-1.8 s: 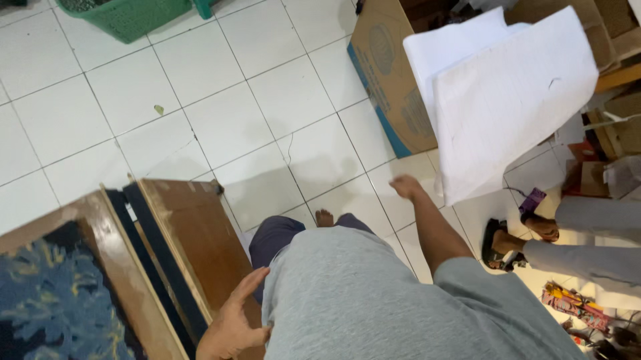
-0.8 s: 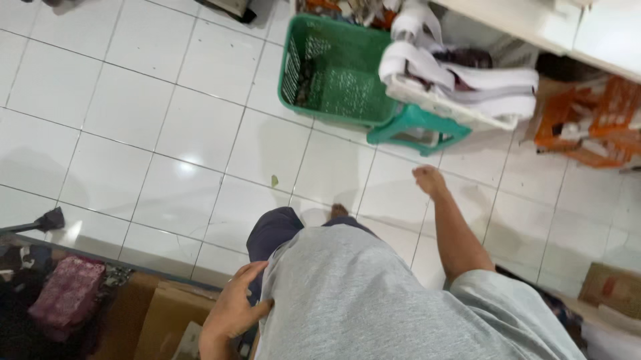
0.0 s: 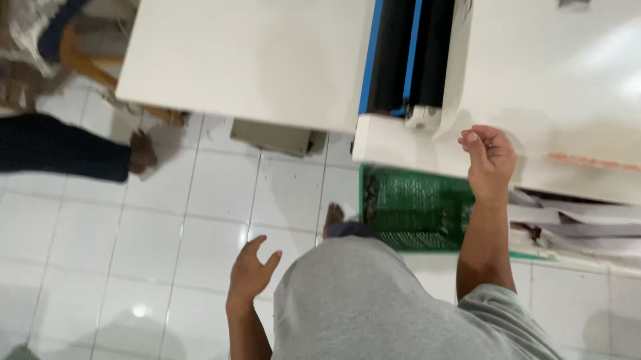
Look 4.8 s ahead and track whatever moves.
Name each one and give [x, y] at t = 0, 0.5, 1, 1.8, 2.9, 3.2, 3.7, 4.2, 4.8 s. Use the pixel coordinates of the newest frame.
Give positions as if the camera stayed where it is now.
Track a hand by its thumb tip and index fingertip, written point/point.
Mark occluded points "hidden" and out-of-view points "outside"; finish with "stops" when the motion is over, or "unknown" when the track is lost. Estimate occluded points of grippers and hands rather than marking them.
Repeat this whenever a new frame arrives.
black cloth with tan stripes at one end: hidden hidden outside outside outside outside [346, 23] outside [389, 25]
left hand: [280, 252]/[263, 236] [295, 27]/[289, 21] outside outside outside outside [348, 12]/[346, 7] [402, 5]/outside [399, 23]/[408, 7]
right hand: [472, 132]/[473, 129] [468, 46]/[485, 39] [463, 42]/[483, 43] [462, 52]/[482, 50] outside outside/[364, 10] [410, 39]/[419, 44] [502, 102]/[518, 93] [501, 105]/[516, 94]

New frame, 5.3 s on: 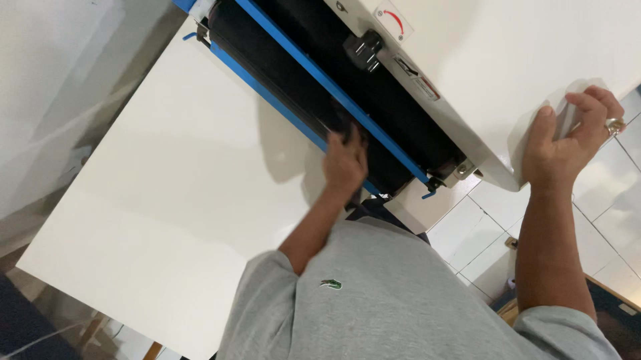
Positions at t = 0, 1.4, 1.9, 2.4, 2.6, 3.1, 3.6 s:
black cloth with tan stripes at one end: [350, 145] [323, 125] [366, 182] [367, 172] [318, 145] [356, 178] [310, 124]
left hand: [358, 143]/[350, 122] [316, 99]/[307, 87] [367, 166]/[368, 151] [369, 160]/[371, 143] [319, 124]/[322, 115] [351, 144]/[352, 131] [307, 81]/[305, 77]

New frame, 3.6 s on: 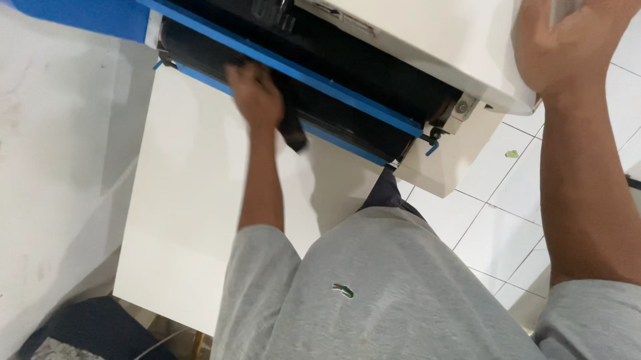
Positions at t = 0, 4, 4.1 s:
black cloth with tan stripes at one end: [282, 112] [371, 184] [345, 186]
left hand: [263, 69]/[260, 65] [366, 186]/[373, 177] [337, 182]/[355, 177]
right hand: [545, 3]/outside [538, 101]/[551, 90] [509, 148]/[514, 143]

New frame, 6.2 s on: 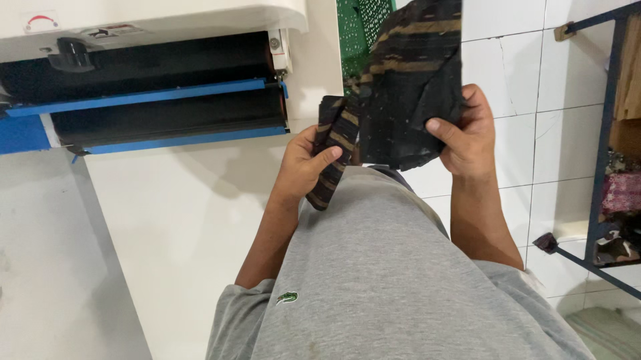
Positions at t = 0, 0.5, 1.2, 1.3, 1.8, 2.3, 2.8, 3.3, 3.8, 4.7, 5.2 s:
black cloth with tan stripes at one end: [413, 90] [399, 96] [388, 105] [387, 112] [329, 123] [323, 111] [311, 111] [321, 126] [280, 137] [180, 142] [116, 149]
dark cloth with tan stripes all over: [335, 148] [311, 129] [324, 137] [324, 132] hidden hidden hidden hidden hidden hidden hidden
left hand: [339, 146]/[343, 132] [292, 126]/[304, 116] [294, 132]/[309, 124] [293, 131]/[307, 121] [298, 140]/[317, 118] [315, 138]/[321, 117] [324, 136]/[317, 110] [329, 145]/[324, 117] [295, 142]/[289, 120] [201, 138]/[176, 121] [146, 133]/[121, 115]
right hand: [433, 120]/[453, 99] [414, 128]/[434, 107] [403, 135]/[417, 117] [404, 142]/[416, 123] [359, 138]/[366, 118] [332, 177]/[349, 130] [333, 179]/[333, 152] [351, 148]/[344, 123] [318, 174]/[315, 133] outside outside

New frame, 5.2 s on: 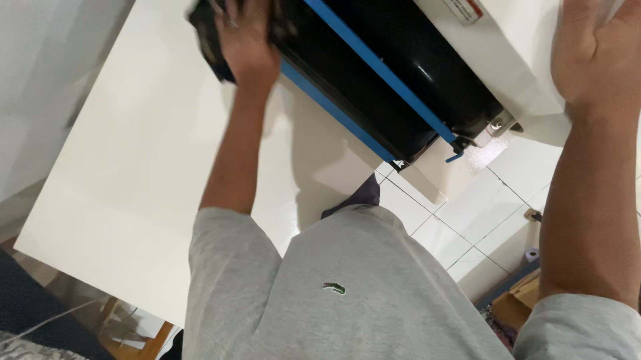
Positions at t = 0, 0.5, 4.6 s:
black cloth with tan stripes at one end: [230, 28] hidden [352, 96]

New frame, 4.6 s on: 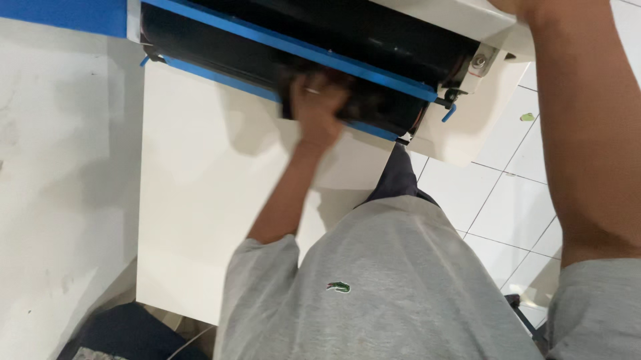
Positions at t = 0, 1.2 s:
black cloth with tan stripes at one end: [325, 95] [248, 75]
left hand: [329, 105]/[338, 92] [278, 74]/[274, 64]

